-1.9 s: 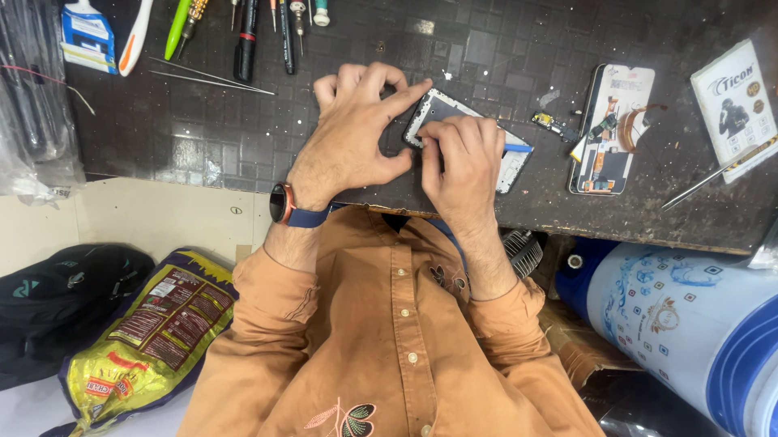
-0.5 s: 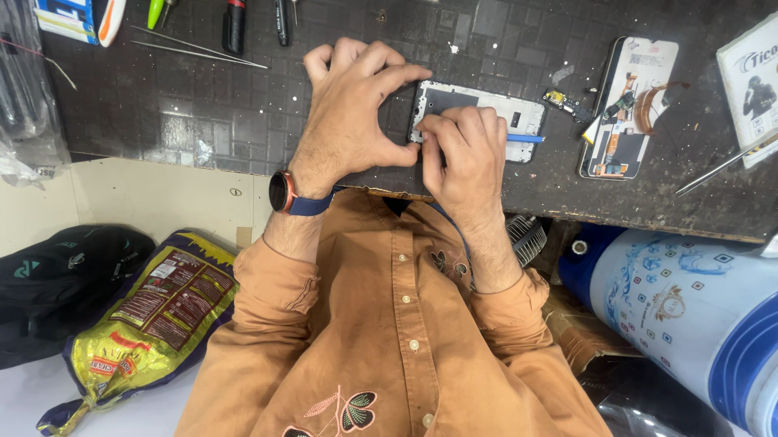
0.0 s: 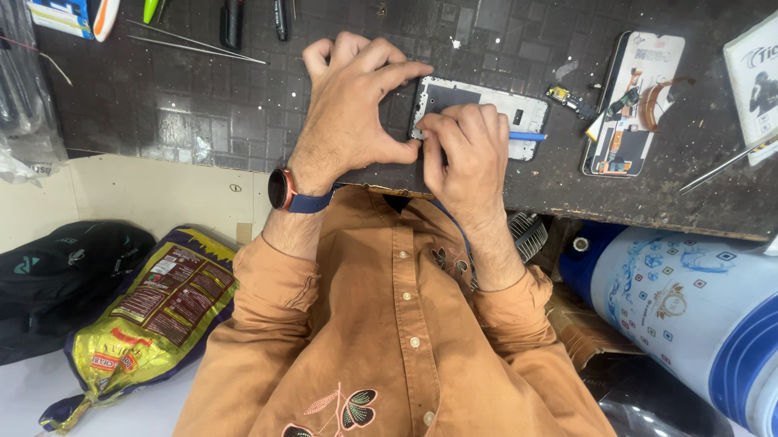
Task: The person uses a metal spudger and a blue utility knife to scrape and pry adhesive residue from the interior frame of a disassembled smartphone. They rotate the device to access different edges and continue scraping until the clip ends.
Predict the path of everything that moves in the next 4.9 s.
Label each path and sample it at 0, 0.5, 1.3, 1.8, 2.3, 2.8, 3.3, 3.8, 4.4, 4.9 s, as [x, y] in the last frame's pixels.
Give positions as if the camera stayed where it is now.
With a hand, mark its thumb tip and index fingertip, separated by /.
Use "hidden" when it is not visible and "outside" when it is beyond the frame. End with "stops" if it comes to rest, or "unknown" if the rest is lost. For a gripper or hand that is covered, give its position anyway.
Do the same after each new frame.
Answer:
silver smartphone frame: [479, 117] [480, 116] [480, 116] [480, 119] [480, 119] [478, 119] [479, 120] [478, 120] [472, 120] [454, 113]
blue utility knife: [512, 135] [513, 135] [513, 133] [513, 135] [514, 135] [513, 137] [513, 137] [512, 133] [539, 160] [542, 175]
left hand: [419, 144]/[425, 74] [419, 145]/[425, 74] [417, 147]/[426, 75] [417, 148]/[427, 76] [417, 147]/[426, 75] [415, 147]/[426, 77] [416, 147]/[426, 77] [413, 151]/[425, 77] [406, 145]/[425, 66] [406, 114]/[383, 69]
right hand: [429, 131]/[425, 123] [429, 131]/[426, 124] [429, 135]/[424, 129] [429, 136]/[425, 130] [429, 137]/[425, 130] [429, 135]/[424, 130] [428, 135]/[426, 128] [427, 142]/[422, 135] [466, 134]/[464, 128] [513, 143]/[514, 136]

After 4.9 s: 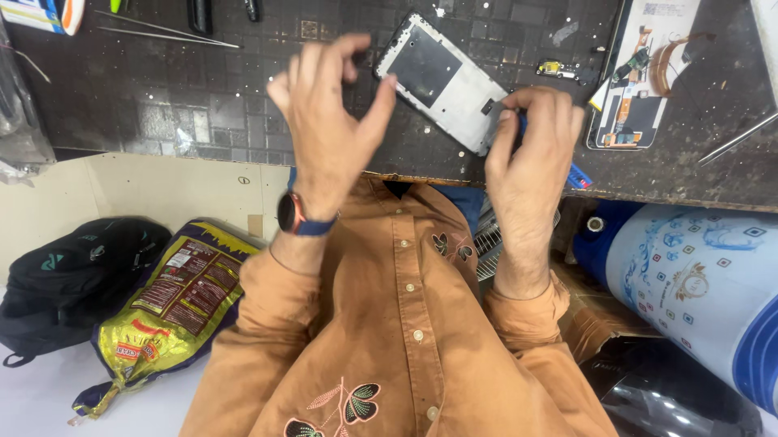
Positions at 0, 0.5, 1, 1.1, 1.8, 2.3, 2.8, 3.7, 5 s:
silver smartphone frame: [446, 85] [425, 77] [425, 78] [426, 77] [421, 79] [419, 95] [420, 99] [416, 98] [414, 99]
blue utility knife: [545, 148] [491, 171] [489, 136] [488, 130] [533, 117] [502, 85] [492, 76] stops
left hand: [395, 89]/[367, 40] [438, 125]/[379, 46] [432, 155]/[380, 70] [423, 156]/[382, 71] [411, 157]/[372, 70] [394, 165]/[378, 72] [416, 154]/[385, 71] unknown
right hand: [512, 114]/[512, 107] [456, 148]/[460, 140] [471, 109]/[479, 101] [471, 106]/[479, 98] [523, 93]/[530, 87] [481, 51]/[484, 49] [472, 42]/[474, 41] [465, 41]/[467, 40] [463, 50]/[463, 44]

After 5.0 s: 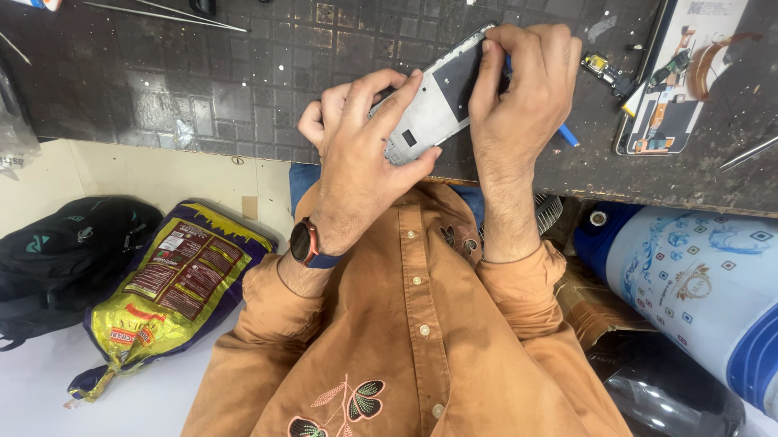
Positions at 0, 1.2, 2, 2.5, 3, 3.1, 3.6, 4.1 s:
right hand: [495, 44]/[496, 38] [489, 48]/[491, 41] [482, 54]/[483, 47] [486, 51]/[488, 42] [486, 52]/[489, 43] [486, 52]/[489, 43] [484, 53]/[485, 43] [484, 53]/[483, 46]

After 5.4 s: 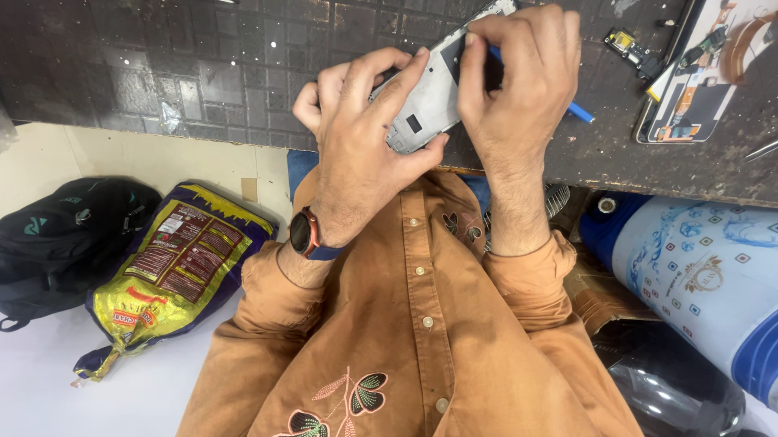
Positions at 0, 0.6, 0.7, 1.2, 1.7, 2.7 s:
right hand: [480, 40]/[483, 33] [479, 34]/[482, 31] [481, 33]/[485, 33] [477, 35]/[481, 32] [470, 49]/[471, 43] outside

